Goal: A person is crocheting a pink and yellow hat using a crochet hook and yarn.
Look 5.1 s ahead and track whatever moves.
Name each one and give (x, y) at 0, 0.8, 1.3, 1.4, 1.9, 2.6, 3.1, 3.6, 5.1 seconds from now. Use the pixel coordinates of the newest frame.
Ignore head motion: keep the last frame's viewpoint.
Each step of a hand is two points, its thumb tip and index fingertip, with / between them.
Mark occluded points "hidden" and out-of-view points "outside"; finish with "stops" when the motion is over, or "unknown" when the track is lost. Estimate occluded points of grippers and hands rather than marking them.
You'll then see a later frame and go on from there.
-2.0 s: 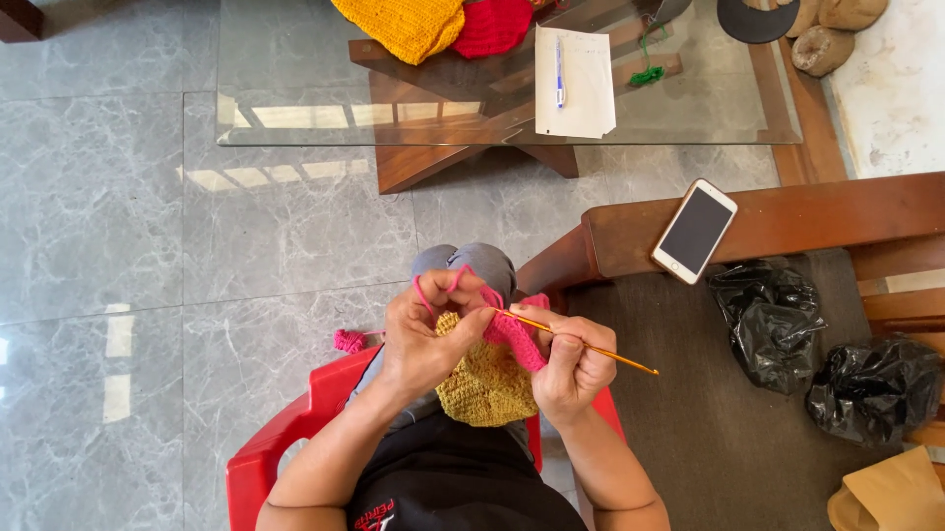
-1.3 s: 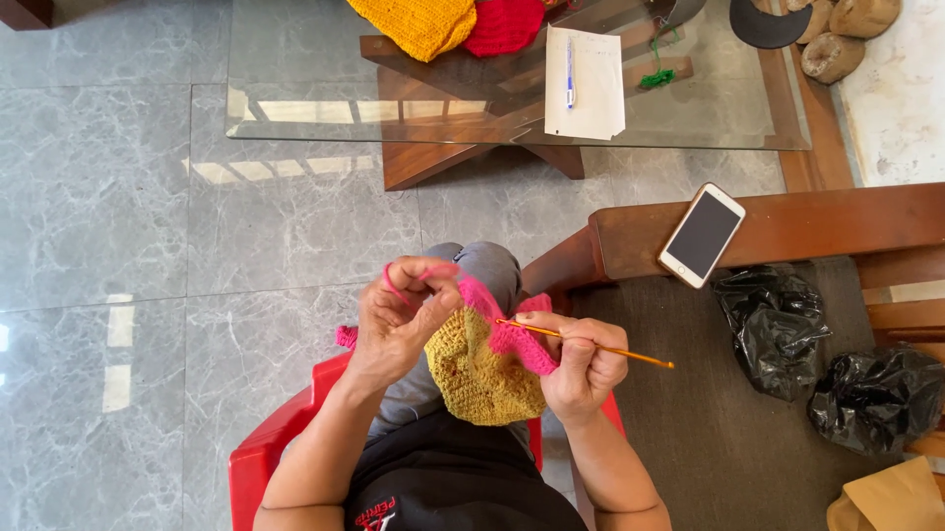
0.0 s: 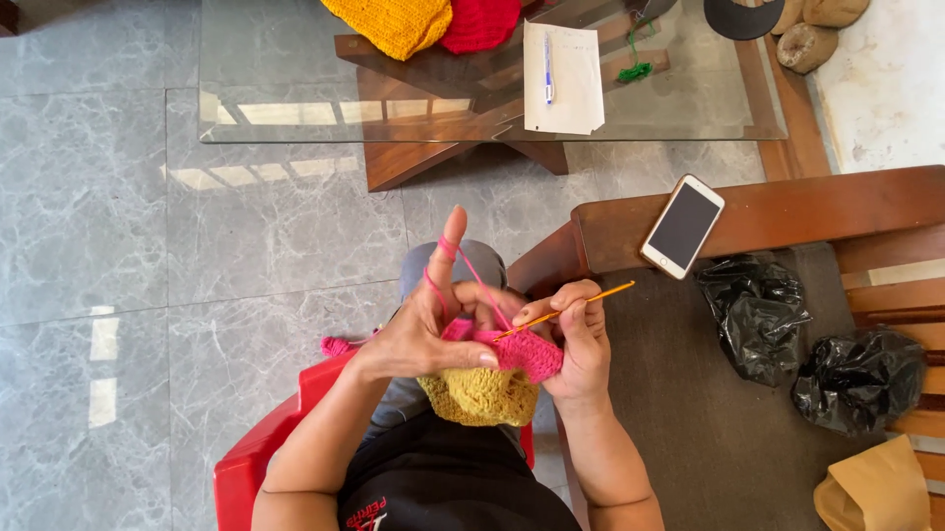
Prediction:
orange crochet hook: (567, 310) (565, 304) (576, 347) (563, 362) (547, 360) (566, 313) (569, 329) (541, 340) outside
pink and yellow crocheted hat: (486, 376) (485, 375) (488, 371) (486, 374) (470, 371) (485, 366) (495, 369) (492, 368) (584, 510)
left hand: (502, 367)/(459, 215) (488, 362)/(471, 230) (483, 334)/(478, 248) (481, 328)/(474, 249) (497, 345)/(486, 246) (501, 339)/(502, 280) (529, 336)/(504, 240) (509, 335)/(498, 256) (602, 513)/(742, 319)
right hand: (577, 302)/(563, 303) (572, 298)/(553, 303) (546, 333)/(533, 332) (533, 342)/(523, 335) (528, 365)/(525, 347) (566, 307)/(547, 307) (572, 326)/(557, 317) (523, 342)/(521, 334) outside/(758, 495)

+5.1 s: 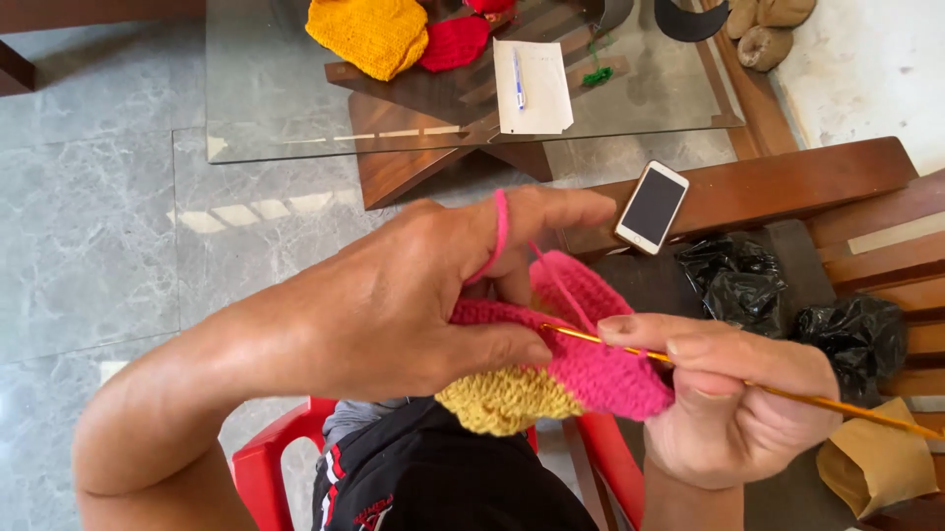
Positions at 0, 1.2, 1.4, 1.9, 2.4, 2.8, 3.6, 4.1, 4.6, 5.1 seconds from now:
orange crochet hook: (746, 381) (544, 284) (534, 289) (549, 302) (562, 310) (552, 298) (551, 313) (557, 290) (567, 319) (544, 329)
pink and yellow crocheted hat: (537, 369) (463, 368) (462, 368) (462, 366) (453, 368) (454, 373) (463, 365) (461, 371) (463, 367) (455, 367)
left hand: (545, 357)/(614, 209) (506, 298)/(442, 219) (505, 298)/(438, 225) (483, 308)/(454, 233) (471, 324)/(475, 255) (475, 320)/(480, 266) (498, 319)/(477, 241) (475, 321)/(470, 257) (478, 318)/(466, 260) (462, 308)/(454, 259)
right hand: (704, 378)/(670, 362) (549, 279)/(534, 281) (526, 283)/(514, 282) (547, 302)/(532, 295) (563, 308)/(546, 306) (559, 294)/(543, 298) (543, 306)/(539, 300) (573, 282)/(556, 287) (555, 299)/(521, 318) (534, 323)/(524, 322)

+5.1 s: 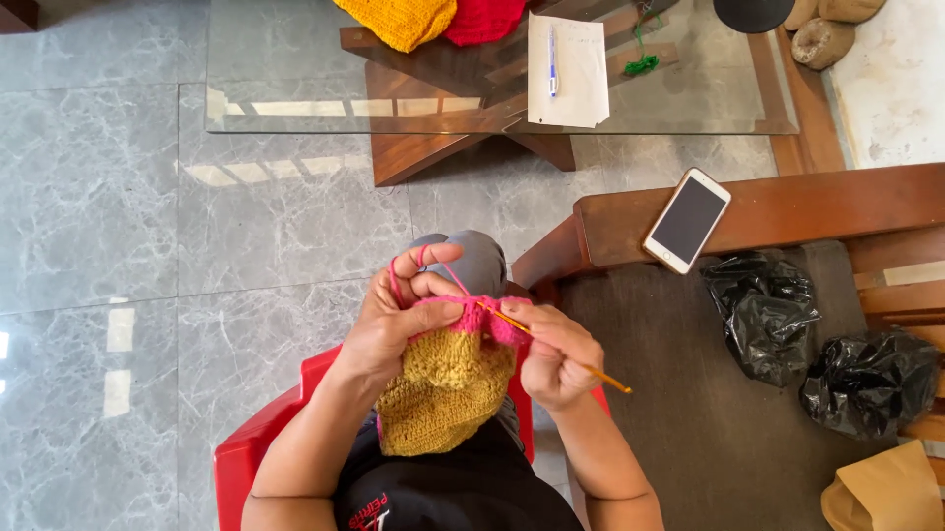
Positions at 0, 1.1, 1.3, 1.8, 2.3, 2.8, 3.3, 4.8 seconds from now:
orange crochet hook: (554, 347) (570, 324) (555, 330) (569, 343) (592, 324) (523, 327) (561, 356) (587, 301)
pink and yellow crocheted hat: (447, 379) (468, 378) (464, 383) (462, 377) (463, 379) (463, 384) (453, 379) (470, 375)
left hand: (461, 310)/(456, 250) (525, 327)/(451, 201) (517, 321)/(435, 216) (492, 326)/(451, 206) (490, 323)/(470, 222) (515, 322)/(477, 223) (472, 313)/(470, 239) (377, 298)/(438, 206)
right hand: (543, 339)/(531, 335) (572, 323)/(555, 315) (526, 317)/(527, 309) (561, 349)/(545, 331) (605, 326)/(580, 318) (508, 327)/(508, 325) (551, 359)/(537, 340) (604, 293)/(582, 294)

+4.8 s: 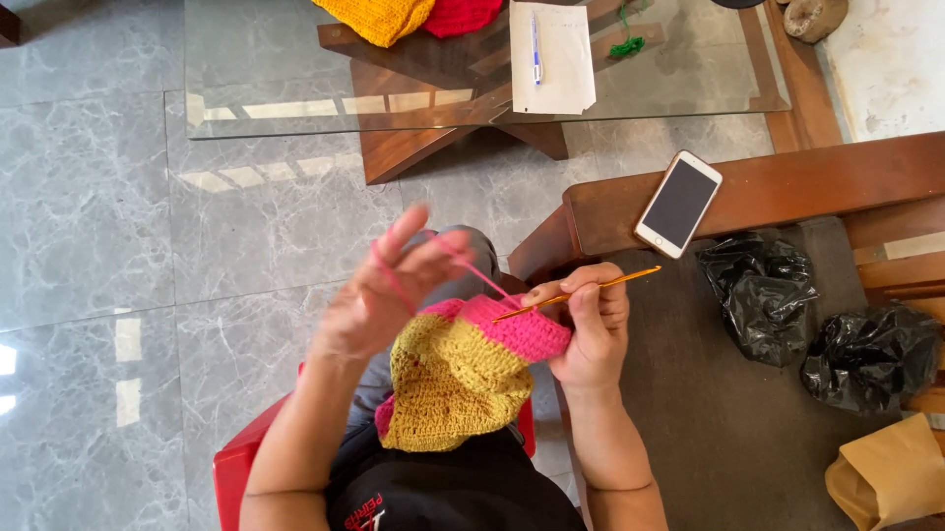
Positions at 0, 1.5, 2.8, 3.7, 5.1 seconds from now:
orange crochet hook: (577, 294) (584, 301) (550, 320) (525, 349) (524, 326)
left hand: (361, 301)/(421, 204) (495, 342)/(482, 233) (499, 341)/(499, 290) (520, 342)/(484, 260) (510, 335)/(435, 222)
right hand: (594, 285)/(573, 287) (606, 297)/(583, 296) (548, 316)/(532, 313) (506, 348)/(511, 348) (506, 329)/(508, 324)

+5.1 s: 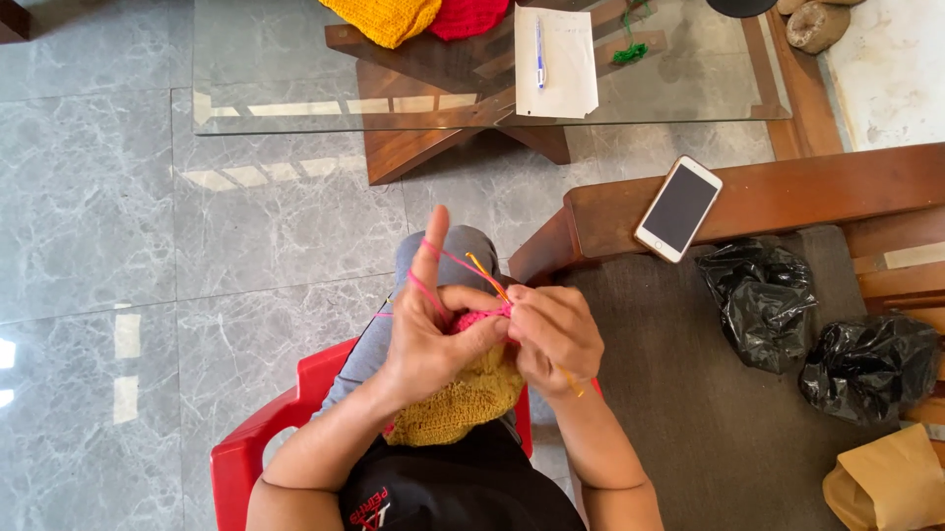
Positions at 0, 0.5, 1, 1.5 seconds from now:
orange crochet hook: (524, 323) (569, 343) (556, 355) (578, 369)
left hand: (511, 331)/(438, 220) (468, 324)/(453, 219) (474, 319)/(452, 224) (470, 337)/(483, 242)
right hand: (507, 325)/(509, 321) (567, 349)/(549, 333) (551, 367)/(542, 347) (573, 364)/(559, 356)

